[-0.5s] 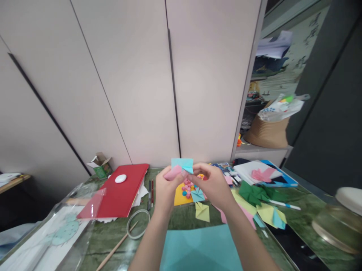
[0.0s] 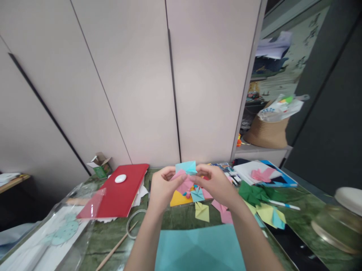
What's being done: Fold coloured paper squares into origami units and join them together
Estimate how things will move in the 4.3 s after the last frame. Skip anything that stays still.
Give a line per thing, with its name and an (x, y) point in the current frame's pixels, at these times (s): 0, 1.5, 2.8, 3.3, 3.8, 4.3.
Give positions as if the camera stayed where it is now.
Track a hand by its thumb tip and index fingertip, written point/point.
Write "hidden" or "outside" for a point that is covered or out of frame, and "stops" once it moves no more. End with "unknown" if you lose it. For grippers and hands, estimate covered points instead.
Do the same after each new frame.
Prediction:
pink and blue origami piece: (184, 174) (184, 222) stops
white tape roll: (137, 224) (137, 224) (184, 162) (180, 168) (177, 168) (172, 165)
left hand: (187, 175)/(185, 174) (189, 199)/(190, 192) (189, 178)/(193, 174) (185, 185)/(189, 177) (186, 182)/(188, 181) (182, 178)/(184, 175)
right hand: (192, 177)/(194, 181) (203, 181)/(201, 178) (199, 170)/(191, 157) (188, 177)/(186, 175) (198, 169)/(193, 162) (192, 174)/(187, 174)

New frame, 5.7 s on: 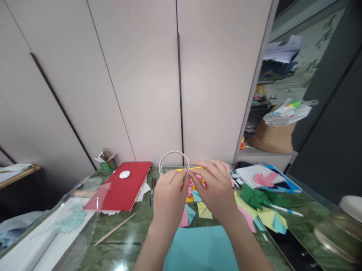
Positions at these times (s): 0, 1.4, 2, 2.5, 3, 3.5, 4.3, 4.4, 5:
pink and blue origami piece: (187, 216) (187, 219) (194, 170) (196, 173) (198, 169) stops
white tape roll: (174, 168) (169, 183) stops
left hand: (187, 176)/(187, 172) (200, 206)/(199, 201) (191, 176)/(197, 179) (203, 181)/(190, 156) (199, 178)/(194, 166) (198, 175)/(197, 171) (197, 174)/(194, 172) (197, 173)/(193, 170) (200, 175)/(194, 170)
right hand: (195, 173)/(191, 175) (213, 165)/(211, 161) (197, 174)/(194, 161) (210, 170)/(207, 155) (208, 173)/(206, 153) stops

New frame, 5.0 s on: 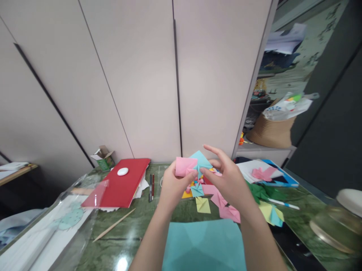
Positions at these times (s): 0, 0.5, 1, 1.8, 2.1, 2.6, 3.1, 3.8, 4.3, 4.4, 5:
pink and blue origami piece: (193, 164) (191, 166) (194, 166) (192, 165) (189, 162) (181, 161) (179, 161) stops
left hand: (197, 172)/(192, 167) (198, 174)/(193, 169) (200, 174)/(197, 172) (198, 172)/(196, 168) (194, 169)/(192, 165) (188, 167)/(183, 163) (186, 165)/(180, 163) (184, 166)/(178, 164) stops
right hand: (203, 169)/(202, 148) (202, 165)/(202, 148) (196, 172)/(199, 148) (201, 164)/(203, 145) (203, 160)/(209, 143) (196, 164)/(190, 166) (193, 164)/(188, 166) (191, 167)/(185, 165) stops

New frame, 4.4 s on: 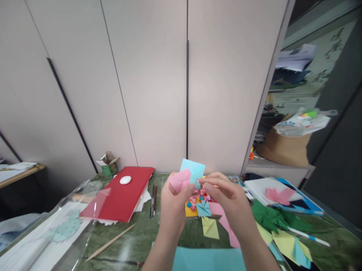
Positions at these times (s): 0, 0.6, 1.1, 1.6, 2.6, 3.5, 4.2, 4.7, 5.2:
pink and blue origami piece: (187, 176) (187, 176) (187, 176) (184, 178) (188, 179) (194, 177) (194, 177) (194, 178) (198, 179)
left hand: (194, 182)/(188, 177) (193, 182)/(188, 178) (195, 182)/(189, 179) (198, 182)/(190, 184) (200, 187)/(193, 182) (202, 186)/(196, 187) (201, 184)/(195, 185) (202, 184)/(194, 186) (204, 186)/(198, 186)
right hand: (204, 183)/(197, 182) (204, 185)/(195, 183) (212, 187)/(197, 185) (212, 189)/(195, 185) (209, 181)/(203, 183) (204, 179)/(209, 192) (213, 177)/(213, 195) (205, 180)/(209, 192) (207, 180)/(212, 195)

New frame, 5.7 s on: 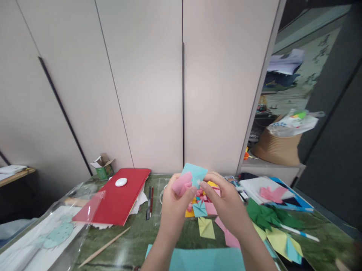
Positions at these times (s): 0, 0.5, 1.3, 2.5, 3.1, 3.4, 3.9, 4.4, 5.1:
right hand: (202, 181)/(202, 190) (202, 181)/(200, 183) (201, 183)/(196, 186) (201, 183)/(196, 184) (200, 183)/(195, 184) (202, 183)/(197, 185) stops

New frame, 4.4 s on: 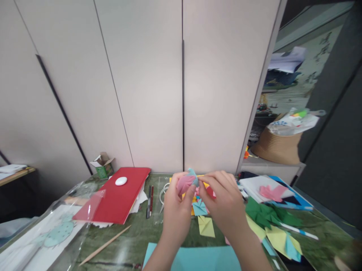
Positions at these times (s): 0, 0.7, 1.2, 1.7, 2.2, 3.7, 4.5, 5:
right hand: (203, 182)/(199, 184) (202, 182)/(198, 186) (201, 184)/(196, 184) (202, 183)/(198, 185) (201, 184)/(196, 184) (204, 183)/(201, 186) (204, 185)/(204, 190) (206, 185)/(206, 191)

